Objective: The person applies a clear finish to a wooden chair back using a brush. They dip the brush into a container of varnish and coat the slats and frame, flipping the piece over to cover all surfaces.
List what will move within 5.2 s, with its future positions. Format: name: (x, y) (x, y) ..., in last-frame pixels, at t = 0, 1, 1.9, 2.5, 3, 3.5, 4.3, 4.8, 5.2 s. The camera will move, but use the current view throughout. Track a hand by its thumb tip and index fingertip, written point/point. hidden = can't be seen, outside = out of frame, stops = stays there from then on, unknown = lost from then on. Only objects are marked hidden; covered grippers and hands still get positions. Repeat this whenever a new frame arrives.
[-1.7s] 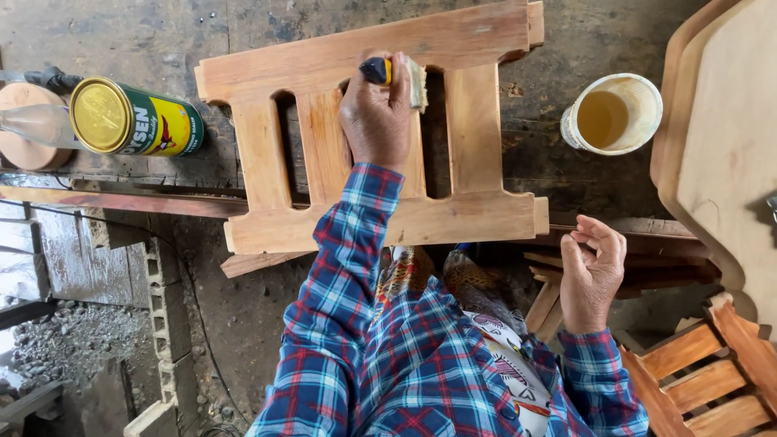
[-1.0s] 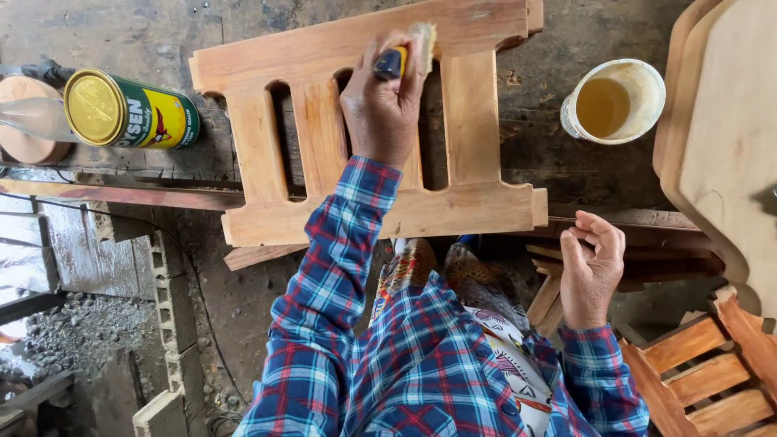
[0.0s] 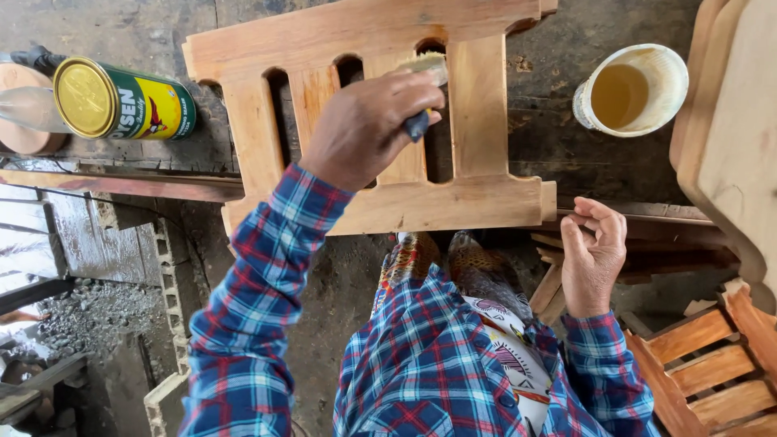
paintbrush with yellow and blue handle: (421, 92) (423, 69) (426, 123) (316, 157) (272, 106) (272, 193) (261, 188) (255, 157) (236, 98)
left hand: (434, 113)/(438, 101) (416, 92)/(433, 111) (444, 127)/(440, 131) (328, 166)/(324, 154) (283, 118)/(282, 117) (280, 205)/(288, 196) (267, 199)/(273, 179) (268, 173)/(269, 146) (253, 118)/(244, 102)
right hand: (569, 218)/(577, 205) (571, 218)/(579, 206) (567, 217)/(576, 204) (557, 217)/(564, 201) (532, 226)/(540, 213) (516, 233)/(526, 221) (514, 240)/(525, 231) (510, 232)/(521, 224) (514, 233)/(526, 225)

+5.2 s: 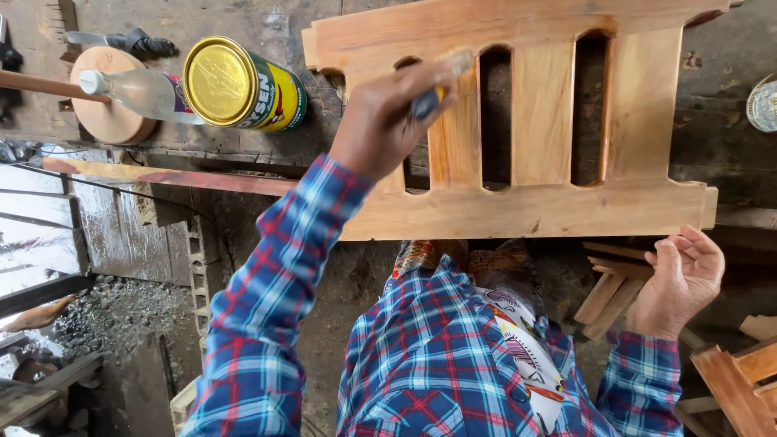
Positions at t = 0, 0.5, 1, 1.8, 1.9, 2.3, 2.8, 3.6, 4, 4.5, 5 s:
paintbrush with yellow and blue handle: (441, 85) (473, 213) (480, 140) (500, 175) (523, 201) outside outside outside outside outside outside
white plastic varnish cup: (766, 103) (766, 103) (766, 103) (766, 103) (766, 103) (766, 103) (755, 97) (729, 98) (688, 102) (741, 101) (761, 100)
left hand: (452, 108)/(453, 90) (476, 230)/(486, 221) (489, 166)/(497, 159) (509, 190)/(523, 171) (531, 209)/(534, 199) outside outside outside outside outside outside
right hand: (665, 242)/(685, 233) (678, 248)/(697, 238) (700, 258)/(721, 249) outside outside (752, 142)/outside (751, 108)/outside (740, 117)/outside (702, 117)/outside (749, 104)/outside (754, 108)/outside

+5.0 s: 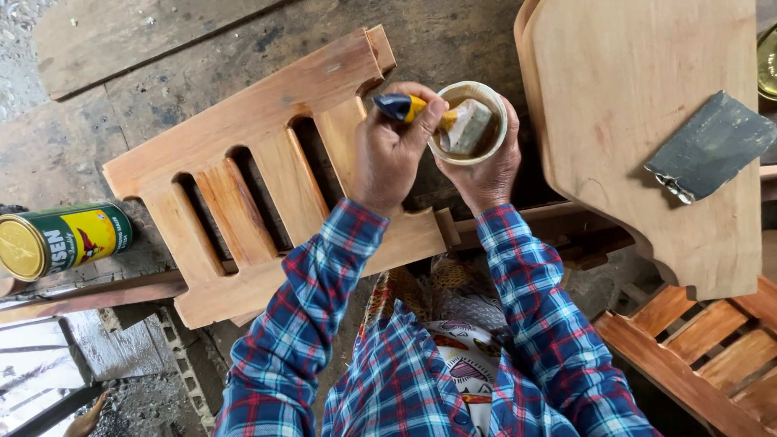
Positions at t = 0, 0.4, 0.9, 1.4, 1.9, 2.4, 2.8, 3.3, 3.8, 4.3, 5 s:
paintbrush with yellow and blue handle: (441, 118) (430, 110) (416, 109) (460, 140) (409, 141) (456, 140) (374, 135) (226, 223) (145, 276) (190, 252) (197, 228)
white plastic varnish cup: (466, 124) (466, 125) (466, 126) (462, 121) (474, 115) (474, 112) (485, 106) stops
left hand: (439, 103)/(439, 104) (422, 88)/(425, 92) (412, 94)/(413, 98) (467, 157)/(481, 151) (425, 145)/(421, 135) (461, 158)/(473, 143) (324, 145)/(332, 140) (206, 242)/(207, 219) (142, 275)/(141, 259) (198, 256)/(202, 239) (209, 238)/(204, 219)
right hand: (436, 143)/(495, 99) (431, 139)/(496, 98) (429, 140)/(496, 98) (493, 119)/(494, 102) (435, 132)/(505, 91) (457, 122)/(503, 97) (440, 131)/(519, 94) (461, 161)/(538, 132) (479, 221)/(481, 228) (501, 212)/(511, 198) (474, 221)/(504, 199)

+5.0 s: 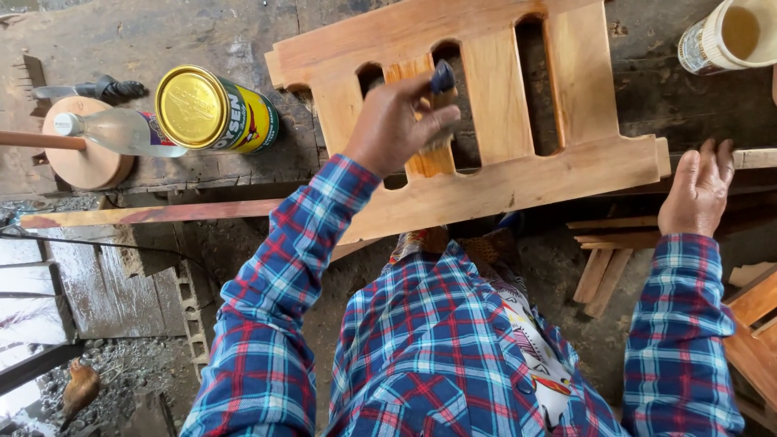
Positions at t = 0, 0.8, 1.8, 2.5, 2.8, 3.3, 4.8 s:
paintbrush with yellow and blue handle: (441, 103) (413, 63) (421, 48) (413, 56) (430, 134) (390, 77) (384, 75)
left hand: (452, 116)/(451, 94) (437, 76)/(426, 65) (433, 53)/(428, 34) (428, 63)/(424, 47) (437, 144)/(445, 118) (401, 86)/(396, 75) (397, 84)/(388, 69)
right hand: (694, 152)/(710, 140) (688, 153)/(708, 140) (682, 156)/(708, 142) (680, 157)/(707, 142) (676, 157)/(706, 141) (677, 157)/(706, 141) (687, 156)/(713, 141)

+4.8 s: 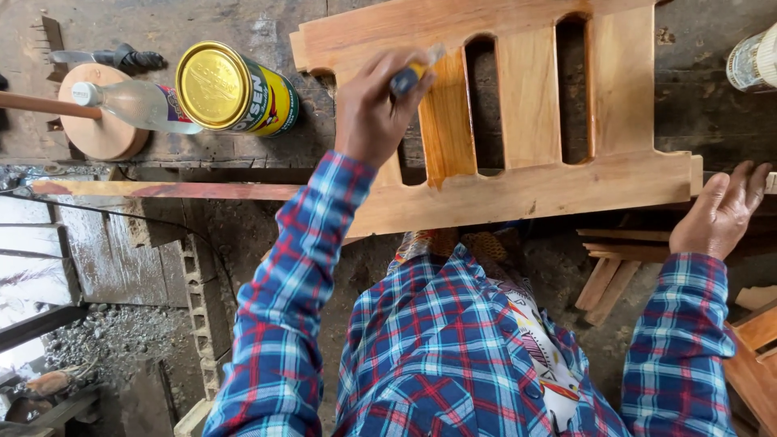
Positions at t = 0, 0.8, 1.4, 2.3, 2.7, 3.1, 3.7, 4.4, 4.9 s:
paintbrush with yellow and blue handle: (419, 69) (471, 48) (463, 150) (450, 161) (453, 210) (416, 103) (453, 102) (380, 126) (356, 140)
left hand: (431, 79)/(424, 63) (481, 60)/(483, 39) (478, 158)/(484, 139) (459, 171)/(463, 149) (457, 213)/(464, 198) (430, 113)/(426, 90) (462, 107)/(468, 86) (390, 138)/(393, 123) (379, 144)/(370, 134)
right hand: (721, 175)/(749, 162) (718, 178)/(746, 162) (719, 178)/(742, 162) (716, 176)/(740, 161) (714, 176)/(741, 162) (713, 177)/(739, 162) stops

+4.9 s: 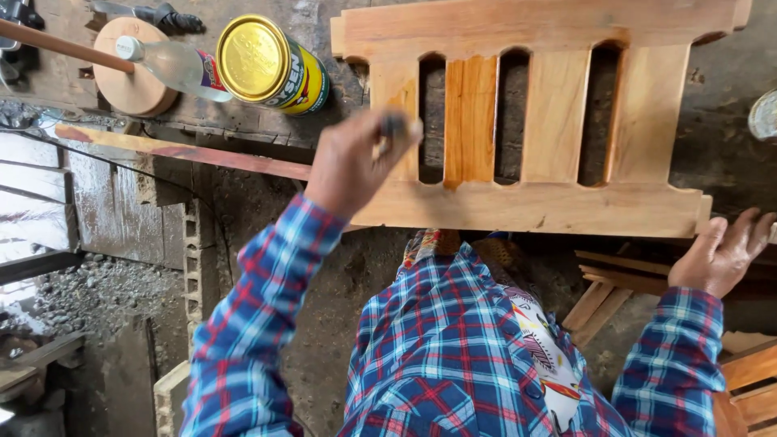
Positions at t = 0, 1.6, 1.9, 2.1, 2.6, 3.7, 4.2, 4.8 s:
paintbrush with yellow and blue handle: (393, 131) (408, 70) (406, 61) (405, 53) (381, 211) (393, 105) (384, 187) (375, 133)
left hand: (415, 139)/(408, 127) (423, 59)/(410, 36) unknown
right hand: (722, 221)/(756, 208) (721, 225)/(756, 210) (721, 223)/(758, 210) (719, 225)/(759, 207) (725, 221)/(756, 207) (737, 224)/(715, 249) (729, 223)/(713, 226) (728, 222)/(710, 217)

